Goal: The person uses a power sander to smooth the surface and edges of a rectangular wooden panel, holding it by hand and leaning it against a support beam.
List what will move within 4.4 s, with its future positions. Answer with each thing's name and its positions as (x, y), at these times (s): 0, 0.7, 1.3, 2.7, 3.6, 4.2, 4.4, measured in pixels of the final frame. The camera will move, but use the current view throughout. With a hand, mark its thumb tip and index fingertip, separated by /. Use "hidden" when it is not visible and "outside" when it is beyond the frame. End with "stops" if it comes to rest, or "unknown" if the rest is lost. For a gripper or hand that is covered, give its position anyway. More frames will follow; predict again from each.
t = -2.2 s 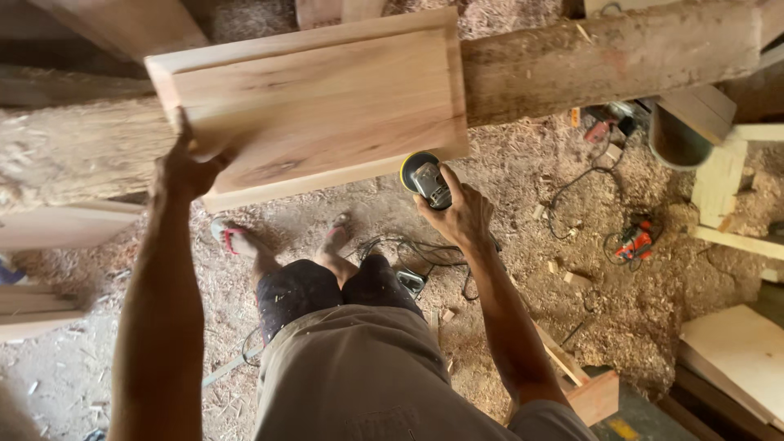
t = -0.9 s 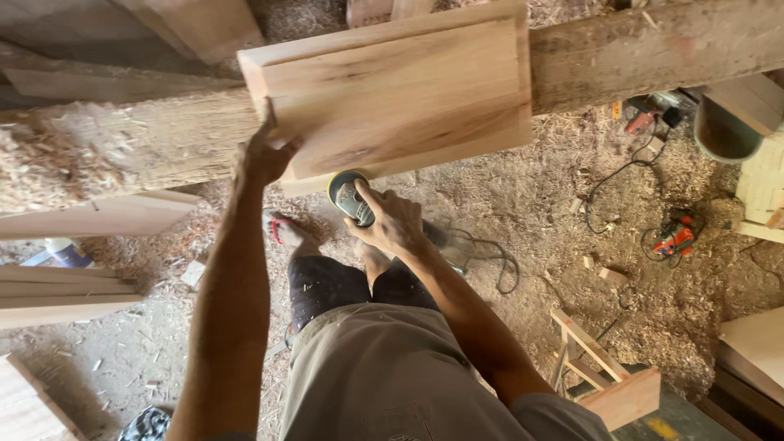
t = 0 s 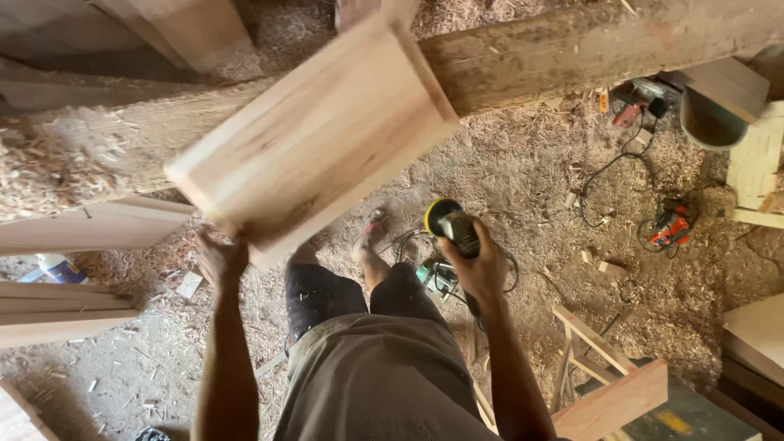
rectangular wooden panel: (316, 137) (301, 80) (311, 93) (312, 101) (315, 102) (307, 105) (307, 104)
power sander with yellow disc: (457, 229) (484, 207) (349, 225) (333, 223) (349, 215) (387, 203) (390, 196)
left hand: (245, 219)/(208, 222) (315, 170)/(318, 186) (317, 164)/(253, 128) (315, 161)/(250, 124) (312, 162)/(257, 127) (311, 160)/(242, 128) (310, 161)/(241, 127)
right hand: (446, 239)/(465, 215) (475, 218)/(495, 193) (345, 245)/(352, 202) (332, 246)/(336, 203) (346, 234)/(356, 195) (380, 220)/(400, 186) (381, 212)/(401, 177)

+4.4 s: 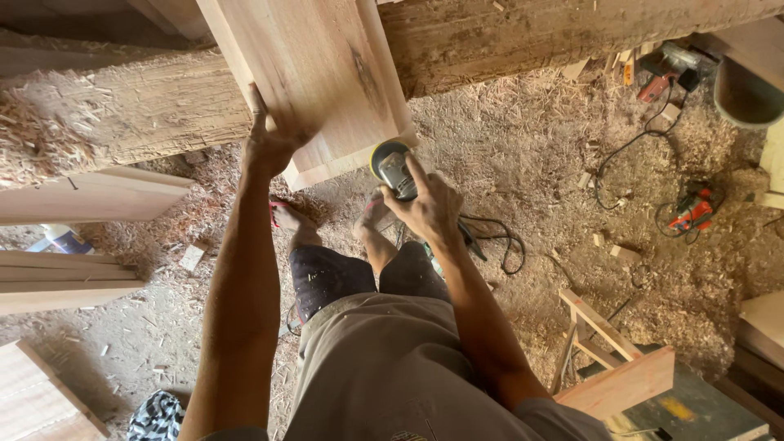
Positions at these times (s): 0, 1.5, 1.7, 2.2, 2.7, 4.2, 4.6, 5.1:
rectangular wooden panel: (312, 67) (311, 60) (311, 57) (312, 60) (319, 54) (350, 68) (356, 66) (370, 63)
power sander with yellow disc: (397, 173) (340, 192) (313, 213) (404, 172) (331, 200) (518, 189) (328, 193) (271, 188)
left hand: (313, 131)/(241, 89) (315, 128)/(242, 88) (314, 129)/(250, 87) (298, 118)/(259, 84) (314, 120)/(261, 75) (300, 160)/(303, 164) (261, 115)/(209, 72) (273, 111)/(227, 74)
right hand: (387, 190)/(411, 154) (333, 212)/(347, 172) (309, 232)/(318, 190) (392, 188)/(415, 153) (329, 223)/(337, 180) (503, 200)/(530, 175) (319, 214)/(335, 168) (268, 210)/(277, 164)

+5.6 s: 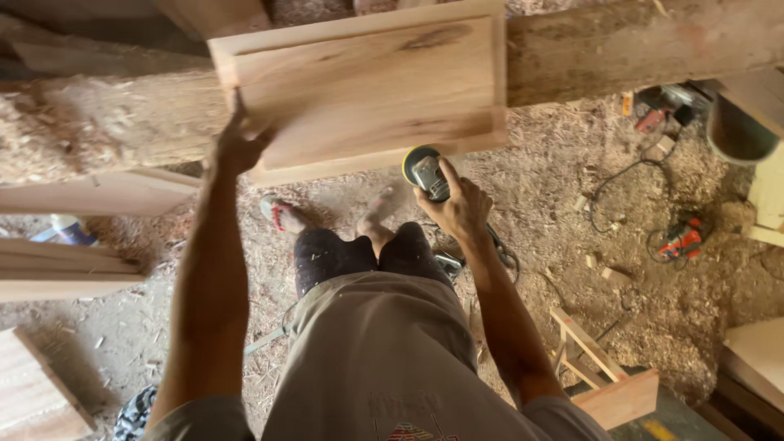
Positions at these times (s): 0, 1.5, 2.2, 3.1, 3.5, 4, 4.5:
rectangular wooden panel: (368, 92) (362, 93) (403, 84) (347, 111) (332, 66) (340, 65) (351, 66)
power sander with yellow disc: (429, 176) (422, 175) (313, 198) (499, 192) (508, 188) (384, 204) (348, 202)
left hand: (278, 128)/(230, 83) (275, 132)/(225, 90) (309, 128)/(263, 83) (343, 226)/(352, 226) (328, 164)/(346, 180) (338, 137)/(279, 96) (340, 142)/(296, 99)
right hand: (420, 192)/(441, 157) (413, 196)/(429, 155) (310, 223)/(318, 179) (487, 200)/(512, 179) (494, 195)/(516, 170) (379, 222)/(391, 183) (345, 224)/(350, 182)

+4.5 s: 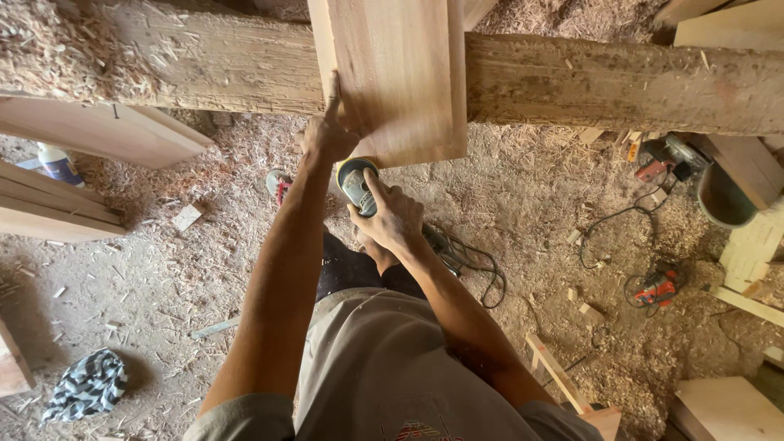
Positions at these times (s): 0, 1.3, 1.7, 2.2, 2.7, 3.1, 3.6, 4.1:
rectangular wooden panel: (392, 51) (395, 52) (392, 54) (379, 62) (378, 58) (376, 58) (379, 60) (385, 50)
power sander with yellow disc: (360, 189) (360, 187) (343, 203) (428, 178) (438, 183) (475, 189) (416, 177) (347, 194)
left hand: (362, 126)/(328, 71) (357, 132)/(327, 74) (362, 131)/(325, 76) (358, 125)/(311, 68) (356, 124)/(311, 74) (359, 123)/(311, 73) (362, 121)/(315, 69) (369, 123)/(326, 63)
right hand: (352, 211)/(368, 168) (355, 208)/(370, 167) (338, 224)/(347, 182) (415, 191)/(442, 158) (424, 199)/(452, 168) (459, 198)/(489, 174) (402, 194)/(428, 159) (336, 214)/(355, 171)

